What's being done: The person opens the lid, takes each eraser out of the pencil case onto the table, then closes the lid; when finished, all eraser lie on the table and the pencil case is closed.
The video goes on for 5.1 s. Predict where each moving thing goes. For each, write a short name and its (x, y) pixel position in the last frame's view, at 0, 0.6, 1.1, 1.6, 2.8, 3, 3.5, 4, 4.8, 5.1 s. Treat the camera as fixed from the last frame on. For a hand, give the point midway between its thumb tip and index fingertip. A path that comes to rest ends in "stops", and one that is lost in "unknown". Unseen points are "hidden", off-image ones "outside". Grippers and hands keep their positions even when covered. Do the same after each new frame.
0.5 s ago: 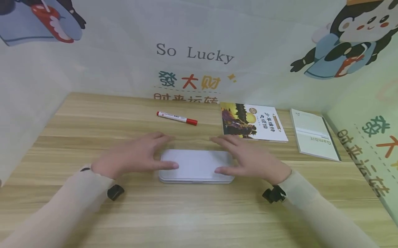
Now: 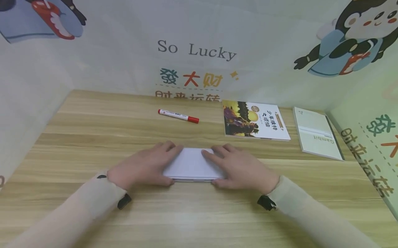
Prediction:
white pencil case with hinged lid: (193, 164) (192, 164) (192, 164) (193, 163) (199, 162) (198, 159) (199, 151) stops
left hand: (175, 160) (175, 161) (175, 160) (174, 160) (168, 156) stops
right hand: (202, 163) (201, 165) (201, 165) (201, 165) (226, 152) (227, 146) (228, 129) (224, 133) (210, 148) (196, 162)

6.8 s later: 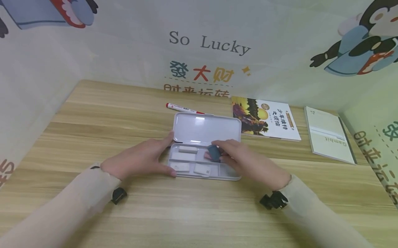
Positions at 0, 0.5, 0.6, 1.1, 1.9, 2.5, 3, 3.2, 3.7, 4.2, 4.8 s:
blue eraser: (214, 153) (240, 145) (247, 144) (258, 146) stops
right hand: (211, 150) (235, 143) (242, 142) (253, 145) (252, 147) (252, 146) (253, 145) (251, 143) (231, 153) (220, 158) (219, 158)

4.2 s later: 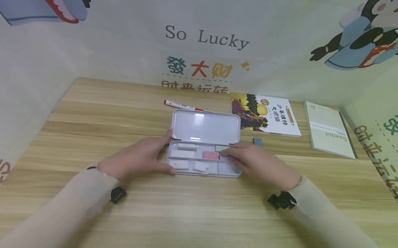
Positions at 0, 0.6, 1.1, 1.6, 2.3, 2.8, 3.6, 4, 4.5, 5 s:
light purple eraser: (224, 157) (224, 157) (225, 156) (226, 156) (226, 155) (227, 153) (236, 149) (248, 148) (267, 146) (276, 146)
right hand: (219, 155) (218, 155) (215, 153) (217, 153) (219, 152) (221, 149) (232, 147) (241, 147) (259, 145) (268, 146)

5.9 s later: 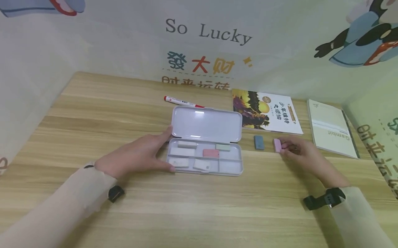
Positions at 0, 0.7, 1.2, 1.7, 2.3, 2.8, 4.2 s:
pale green eraser: (223, 147) (223, 147) (223, 147) (223, 147) (223, 149) (223, 150) (241, 143)
right hand: (268, 144) (270, 143) (244, 141) (220, 148) (217, 149) (217, 148) (234, 142)

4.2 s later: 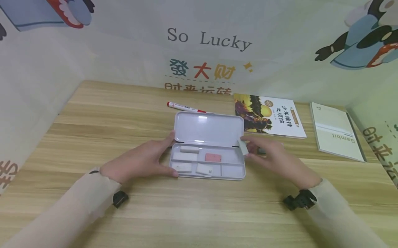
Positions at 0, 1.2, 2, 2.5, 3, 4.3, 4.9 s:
pale green eraser: (243, 147) (295, 150) stops
right hand: (236, 146) (284, 150) (285, 150) (285, 151) (284, 149) (214, 154) (206, 155)

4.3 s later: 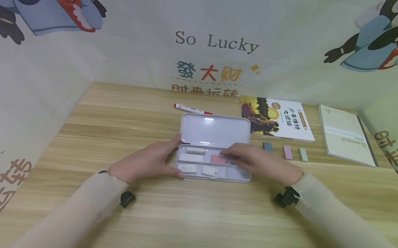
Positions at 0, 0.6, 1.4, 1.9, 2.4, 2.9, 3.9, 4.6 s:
coral pink eraser: (218, 159) (218, 160) (219, 158) (219, 157) (221, 155) (229, 152) (289, 152) (318, 155)
right hand: (220, 155) (212, 156) (213, 155) (213, 155) (215, 153) (224, 150) (277, 150) (307, 154)

